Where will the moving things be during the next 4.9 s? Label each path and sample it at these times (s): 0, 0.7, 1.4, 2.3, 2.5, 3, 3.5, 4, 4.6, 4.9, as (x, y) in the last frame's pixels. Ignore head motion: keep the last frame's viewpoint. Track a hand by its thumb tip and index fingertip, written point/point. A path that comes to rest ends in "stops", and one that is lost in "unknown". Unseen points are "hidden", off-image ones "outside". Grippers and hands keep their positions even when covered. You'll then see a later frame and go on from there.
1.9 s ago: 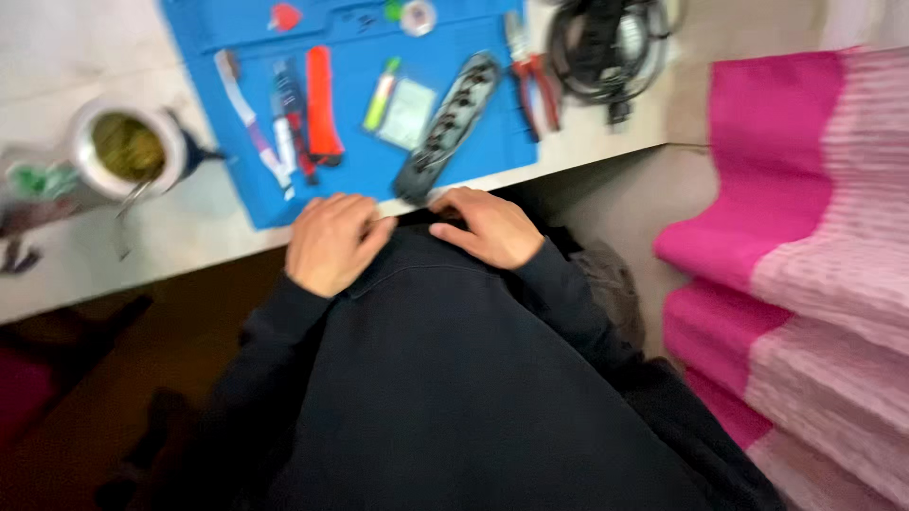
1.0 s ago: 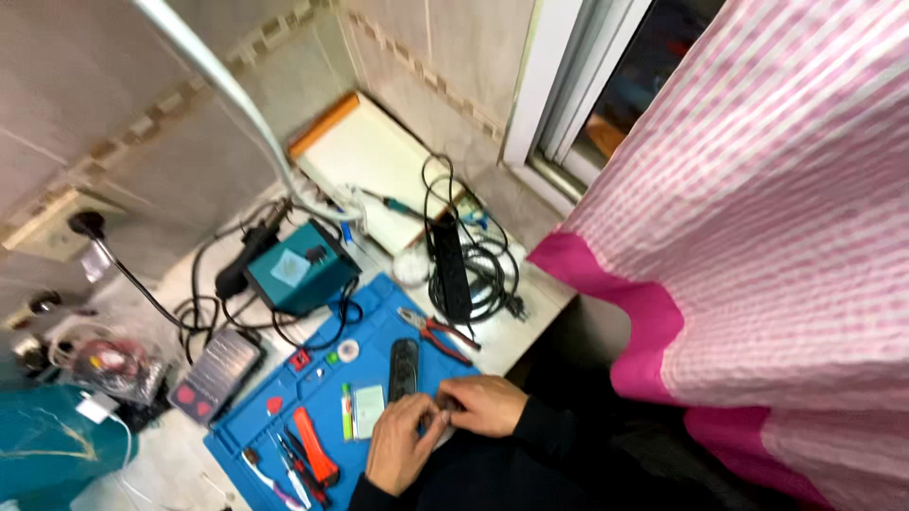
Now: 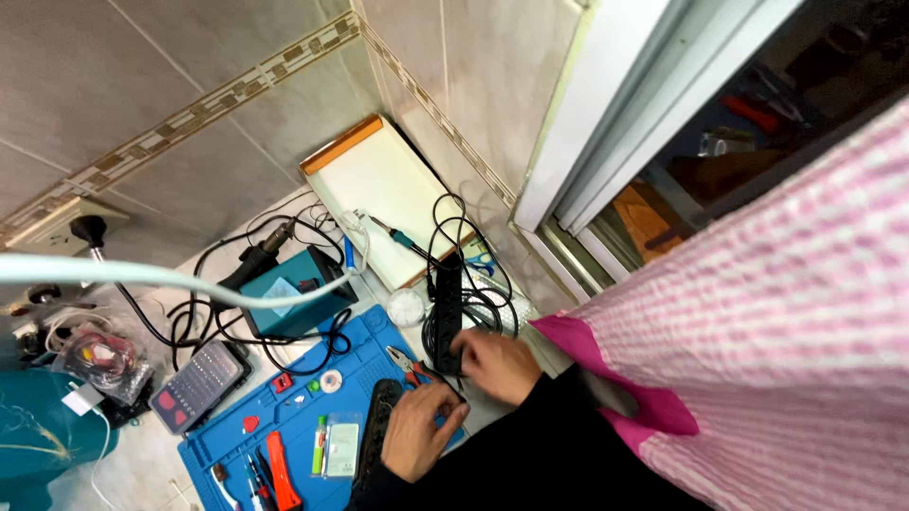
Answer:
teal-handled soldering iron: (401, 237) (397, 239) (394, 246) (314, 468) (300, 491) outside outside outside outside outside
metal soldering iron sleeve: (381, 224) (378, 226) (373, 230) (283, 432) (269, 459) outside outside outside outside outside
soldering iron tip: hidden hidden hidden (280, 408) (268, 434) hidden hidden hidden (280, 503) hidden
left hand: (465, 406)/(451, 417) (457, 384)/(446, 397) (426, 353)/(430, 348) (343, 484)/(337, 468) (322, 505)/(317, 495) outside outside outside outside outside
right hand: (465, 363)/(455, 358) (440, 287)/(450, 268) (450, 297)/(460, 298) outside outside (355, 496)/(377, 503) outside outside outside (288, 505)/(284, 493)

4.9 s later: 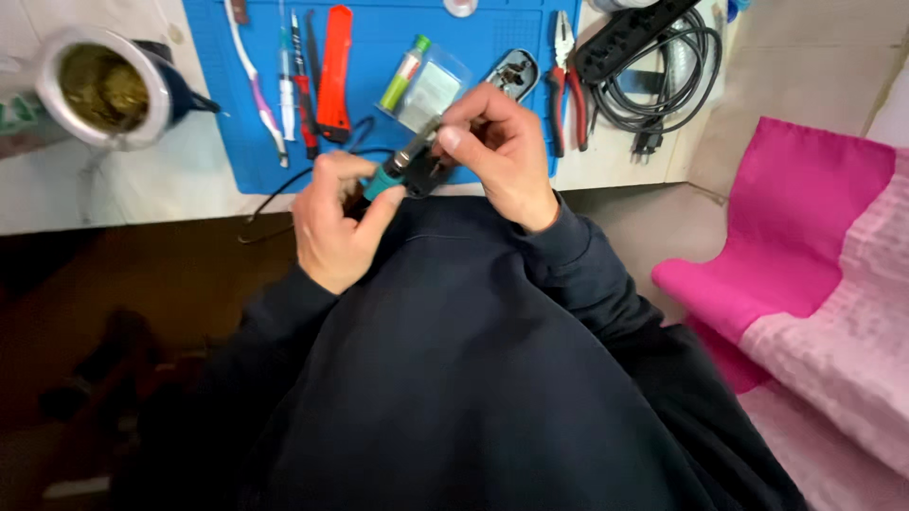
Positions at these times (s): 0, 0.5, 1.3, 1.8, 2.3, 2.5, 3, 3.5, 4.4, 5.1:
teal-handled soldering iron: (384, 179) (404, 183) (351, 172) (380, 163) (377, 165) (367, 165) stops
metal soldering iron sleeve: (419, 143) (451, 144) (397, 146) (424, 136) (419, 141) (416, 149) (414, 142) (417, 136) (419, 134) (437, 117)
soldering iron tip: hidden hidden (423, 123) (450, 116) (443, 121) hidden hidden hidden hidden hidden
left hand: (400, 190)/(373, 176) (414, 186)/(391, 172) (355, 188)/(354, 157) (387, 179)/(387, 144) (378, 176)/(394, 149) (366, 176)/(386, 147) (368, 173)/(387, 146) (370, 169)/(390, 131) (368, 163)/(388, 142) (361, 166)/(384, 144)
right hand: (450, 139)/(441, 118) (468, 146)/(466, 132) (372, 167)/(375, 155) (421, 160)/(398, 124) (403, 165)/(401, 143) (385, 186)/(395, 138) (388, 175)/(377, 114) (394, 158)/(390, 135) (400, 144)/(403, 125) (423, 130)/(433, 109)

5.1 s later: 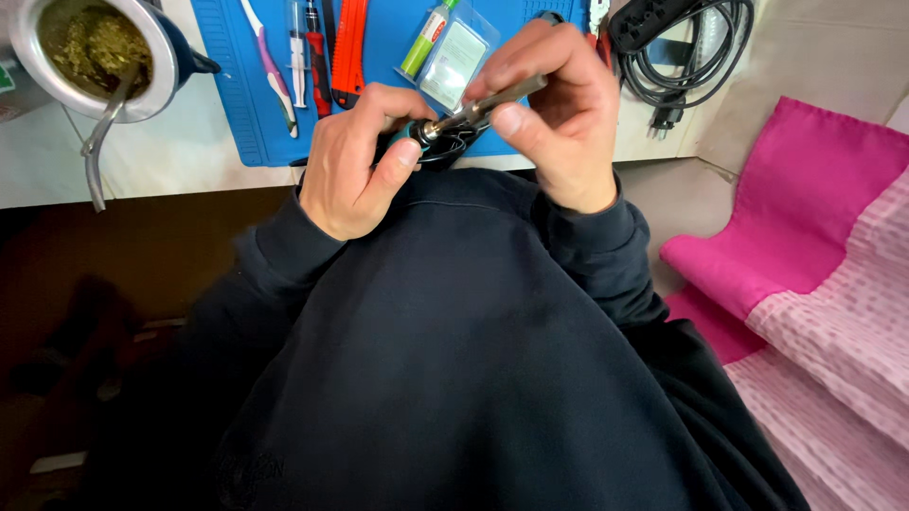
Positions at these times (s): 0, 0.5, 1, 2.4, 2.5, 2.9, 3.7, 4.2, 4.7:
teal-handled soldering iron: (412, 135) (411, 131) (406, 132) (392, 135) (394, 136) (393, 135) (370, 135) (362, 170) (355, 173)
metal soldering iron sleeve: (508, 95) (516, 100) (523, 104) (532, 85) (535, 86) (539, 83) (548, 72) (508, 124) (495, 132)
soldering iron tip: hidden (457, 111) (445, 99) (441, 98) (443, 98) (447, 90) (477, 81) (423, 143) (406, 148)
left hand: (410, 144)/(424, 116) (409, 142)/(421, 115) (404, 146)/(426, 115) (396, 145)/(411, 123) (395, 145)/(412, 124) (394, 146)/(411, 120) (385, 147)/(401, 114) (404, 173)/(397, 145) (410, 180)/(396, 151)
right hand: (496, 110)/(500, 84) (576, 66)/(535, 55) (458, 96)/(460, 81) (468, 89)/(464, 71) (467, 84)/(464, 70) (473, 79)/(471, 63) (508, 61)/(497, 54) (444, 129)/(443, 121) (428, 144)/(423, 130)

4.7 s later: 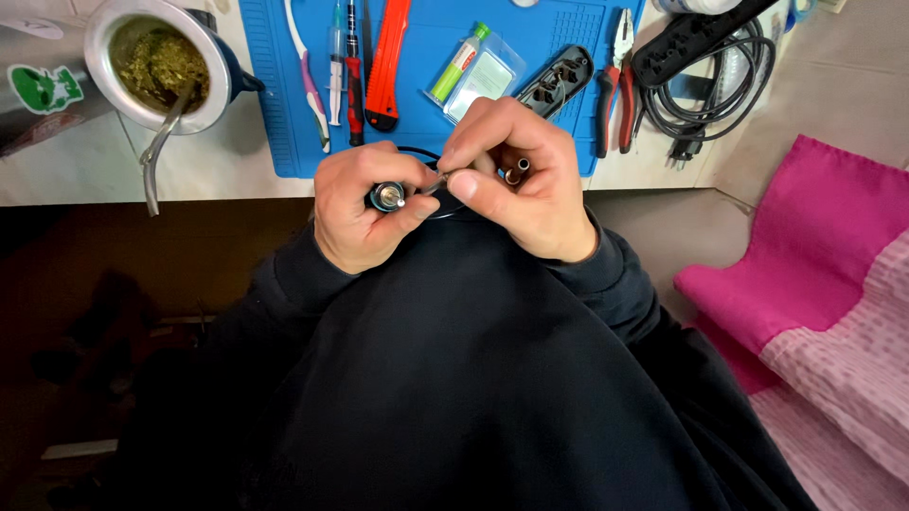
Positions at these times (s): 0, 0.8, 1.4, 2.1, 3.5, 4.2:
teal-handled soldering iron: (385, 197) (367, 157) (371, 139) (361, 127) (435, 143) (438, 114)
metal soldering iron sleeve: (518, 169) (495, 119) (463, 62) (432, 7) (548, 108) hidden
soldering iron tip: (438, 182) (406, 138) (363, 33) outside stops
left hand: (435, 207)/(424, 178) (410, 153)/(405, 137) (397, 148)/(412, 138) (401, 127)/(407, 114) (459, 139)/(446, 112) (453, 120)/(425, 110)
right hand: (457, 177)/(452, 164) (431, 137)/(438, 134) outside/(391, 5) outside (545, 112)/(542, 74) (525, 53)/(537, 50)

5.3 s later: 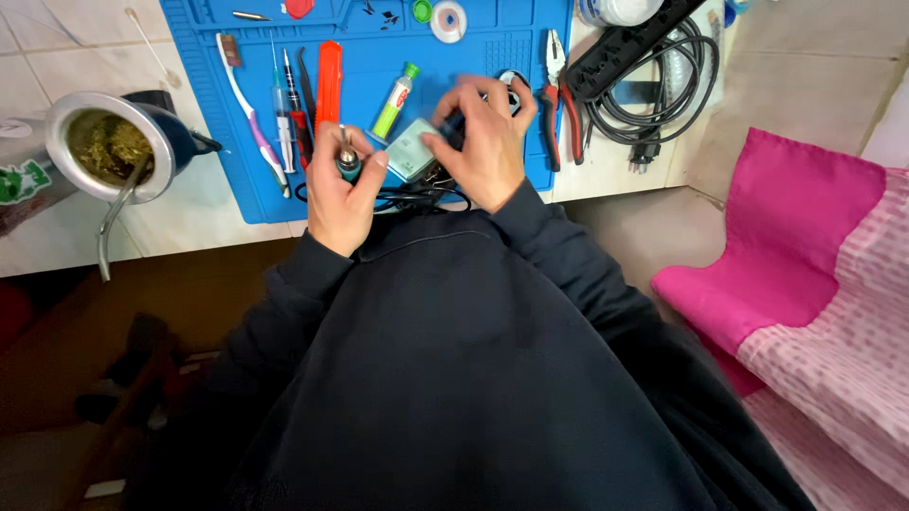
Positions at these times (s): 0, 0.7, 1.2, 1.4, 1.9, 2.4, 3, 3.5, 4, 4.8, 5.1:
teal-handled soldering iron: (348, 165) (335, 163) (331, 160) (339, 161) (358, 177) (352, 166) (336, 157) (340, 152) (339, 144) stops
clear blister pack with green card: (413, 148) (412, 153) (396, 119) (418, 139) (424, 120) (417, 129) (412, 154) stops
left hand: (381, 155)/(361, 155) (357, 148)/(377, 136) (361, 148)/(360, 153) (370, 154)/(380, 134) (405, 157)/(399, 155) (388, 147)/(392, 126) (368, 134)/(391, 122) (372, 144)/(401, 135) (373, 137)/(396, 115) (388, 126)/(397, 132) (388, 122)/(389, 133)
right hand: (419, 133)/(440, 114) (424, 183)/(441, 193) (459, 130)/(444, 94) (460, 117)/(446, 93) (434, 147)/(428, 115) (433, 140)/(432, 142) (422, 152)/(435, 163) (429, 149)/(419, 160) (423, 152)/(439, 95) (429, 139)/(438, 109) (429, 125)/(422, 101)

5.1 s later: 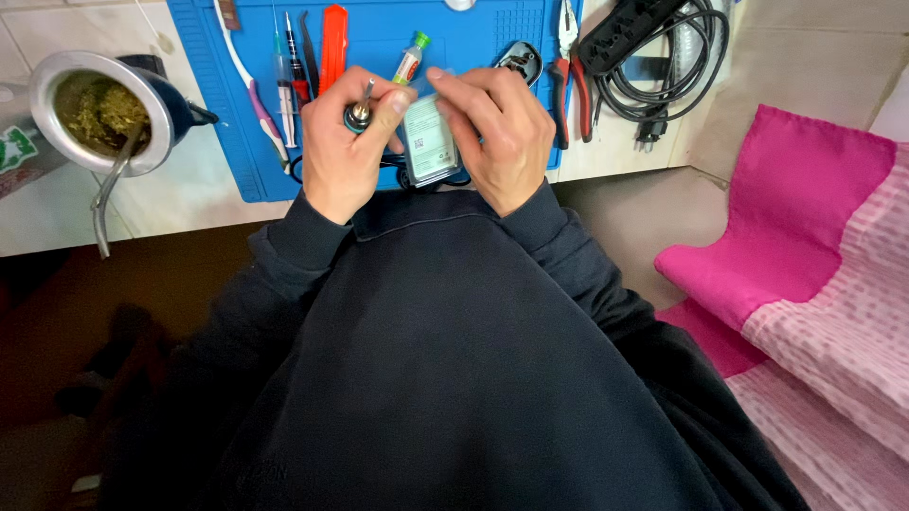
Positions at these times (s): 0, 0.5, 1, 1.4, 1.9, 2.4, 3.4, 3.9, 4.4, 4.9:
teal-handled soldering iron: (358, 118) (358, 122) (360, 139) (350, 150) (312, 120) (323, 111) (322, 101) (329, 103) (348, 116) (337, 110)
clear blister pack with green card: (429, 136) (420, 139) (424, 165) (417, 169) (405, 126) (414, 112) (414, 102) (414, 124) (422, 114) (413, 136)
left hand: (404, 95)/(403, 108) (398, 97)/(403, 102) (399, 115)/(403, 123) (389, 126)/(399, 124) (349, 94)/(359, 93) (364, 83)/(364, 77) (363, 79)/(368, 77) (369, 88)/(381, 105) (396, 106)/(400, 79) (390, 95)/(383, 86)
right hand: (444, 100)/(439, 74) (430, 106)/(444, 96) (439, 129)/(438, 130) (446, 175)/(442, 178) (484, 217)/(490, 165) (471, 133)/(449, 74) (425, 108)/(417, 102) (430, 123)/(428, 120) (435, 117)/(456, 48) (433, 106)/(428, 108)

